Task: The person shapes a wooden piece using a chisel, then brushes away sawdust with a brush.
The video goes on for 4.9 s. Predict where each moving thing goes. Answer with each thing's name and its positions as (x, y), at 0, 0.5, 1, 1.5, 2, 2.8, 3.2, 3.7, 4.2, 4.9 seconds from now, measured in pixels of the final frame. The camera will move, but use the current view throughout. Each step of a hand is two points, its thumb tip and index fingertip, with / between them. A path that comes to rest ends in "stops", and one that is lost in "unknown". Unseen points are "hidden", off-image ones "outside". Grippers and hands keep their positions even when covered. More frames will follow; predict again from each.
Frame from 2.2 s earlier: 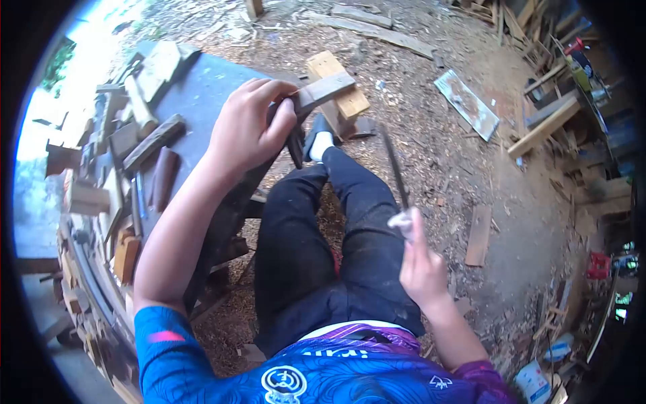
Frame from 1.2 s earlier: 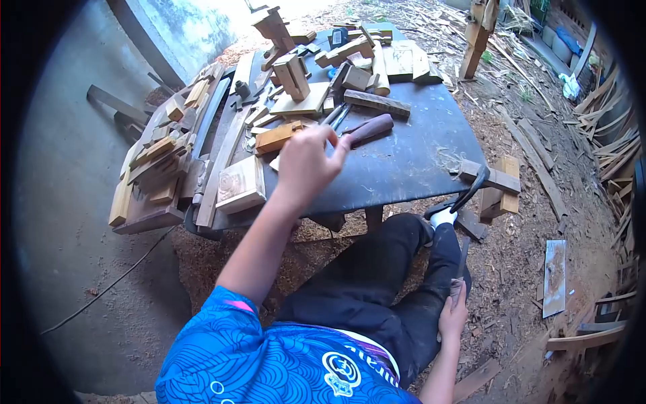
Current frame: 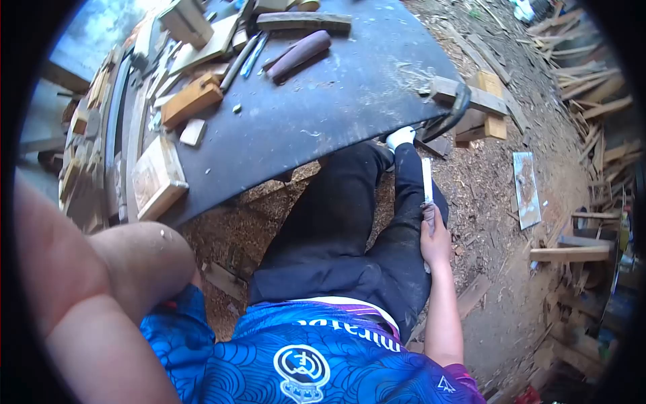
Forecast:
thin metal blade with cloth-wrapped handle: (429, 204) (432, 203) (435, 202) (433, 205) (429, 201) (419, 196) (418, 196) (419, 189) (430, 195) (422, 198)

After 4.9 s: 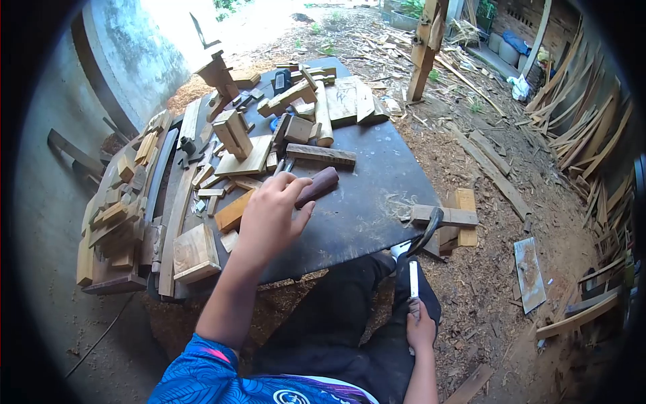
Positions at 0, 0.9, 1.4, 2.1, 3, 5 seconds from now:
thin metal blade with cloth-wrapped handle: (414, 299) (425, 300) (424, 296) (418, 299) (419, 297) (428, 295)
pale square wooden block: (196, 252) (192, 243) (190, 238) (231, 201) (233, 184) (226, 176)
left hand: (311, 204)/(308, 186) (222, 276)/(209, 226) (195, 263)/(188, 213) (240, 226)/(234, 172) (248, 210)/(231, 165) (242, 195)/(223, 162)
right hand: (409, 318)/(420, 300) (421, 311)/(422, 305) (415, 313)/(426, 298) (413, 312)/(416, 306) (415, 312)/(424, 300) (420, 311)/(428, 301)

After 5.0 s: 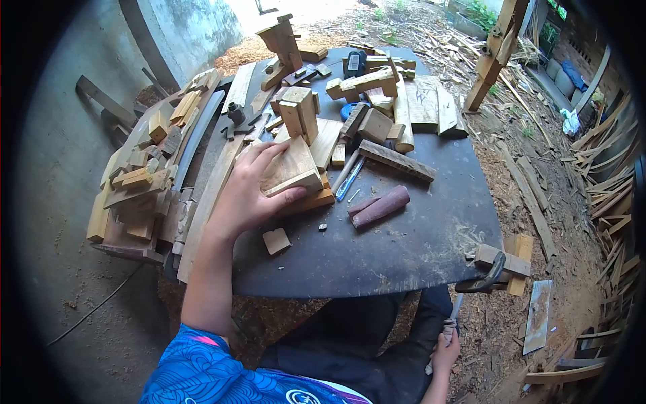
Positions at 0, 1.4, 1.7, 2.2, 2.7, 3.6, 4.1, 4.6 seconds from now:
thin metal blade with cloth-wrapped handle: (452, 321) (447, 319) (444, 318) (454, 321) (453, 323) (462, 328) (508, 328) (453, 342)
pale square wooden block: (289, 169) hidden (294, 168) (235, 146) (228, 152) (232, 167) stops
right hand: (440, 335)/(450, 327) (438, 332)/(446, 324) (435, 332)/(444, 323) (444, 330)/(449, 324) (444, 333)/(452, 326) (450, 344)/(460, 331) (487, 353)/(509, 336) (437, 363)/(453, 352)

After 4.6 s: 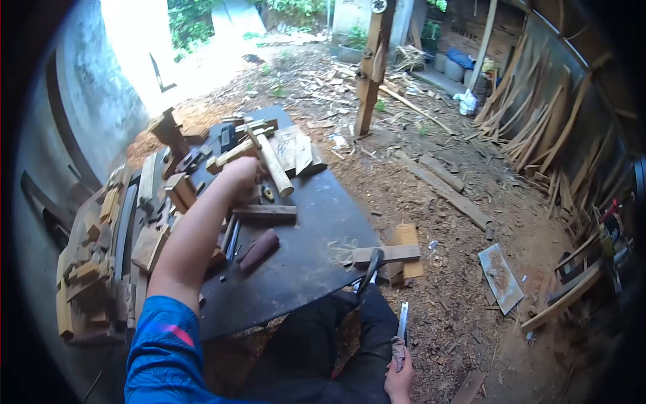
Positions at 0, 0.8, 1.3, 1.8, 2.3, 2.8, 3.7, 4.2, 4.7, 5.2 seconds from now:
yellow-handled paintbrush: (262, 188) (359, 204) (369, 195) (364, 218) (328, 208) (364, 269) (355, 301) (335, 300) (332, 336) (302, 347)
left hand: (251, 187)/(260, 176) (365, 207)/(356, 186) (368, 210)/(364, 189) (366, 227)/(368, 202) (329, 217)/(328, 196) (354, 262)/(363, 248) (349, 302)/(355, 296) (331, 302)/(341, 296) (328, 346)/(341, 337) (303, 356)/(312, 347)

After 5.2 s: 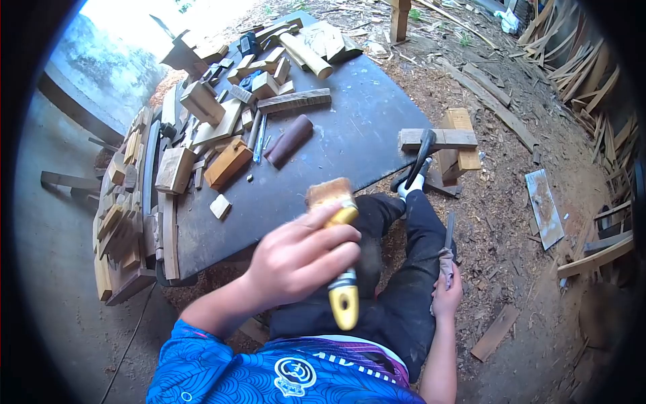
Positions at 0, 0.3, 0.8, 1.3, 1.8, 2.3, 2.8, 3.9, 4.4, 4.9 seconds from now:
thin metal blade with cloth-wrapped handle: (447, 251) (446, 251) (446, 251) (447, 251) (447, 250) (443, 249) (446, 249) (447, 249) (469, 196) (454, 195)
yellow-handled paintbrush: (338, 247) (350, 267) (372, 251) (409, 234) (374, 200) (391, 125) (336, 125) (347, 144) (345, 130) (345, 130)
left hand: (339, 260)/(350, 246) (350, 280)/(351, 276) (372, 261)/(382, 247) (408, 237)/(423, 230) (380, 211)/(389, 203) (387, 121)/(399, 116) (334, 134)/(347, 120) (366, 139)/(363, 125) (417, 121)/(411, 101) (431, 141)/(424, 138)

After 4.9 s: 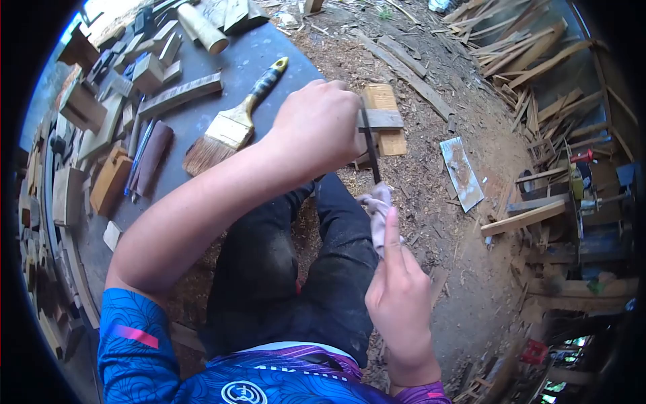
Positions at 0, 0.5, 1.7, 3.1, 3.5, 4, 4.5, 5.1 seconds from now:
thin metal blade with cloth-wrapped handle: (378, 189) (381, 182) (376, 181) (367, 143) (367, 134) (365, 134) (367, 173) (366, 132)
left hand: (348, 125)/(338, 120) (344, 133)/(340, 122) (352, 128)/(347, 112) (357, 123)/(344, 136) (358, 124)/(350, 139) (355, 135)/(347, 151) (364, 128)/(355, 103) (356, 129)/(347, 150)
right hand: (388, 263)/(392, 212) (392, 236)/(394, 184) (382, 240)/(389, 187) (371, 204)/(375, 153) (377, 194)/(378, 141) (372, 199)/(376, 147) (362, 225)/(381, 171) (374, 184)/(381, 138)

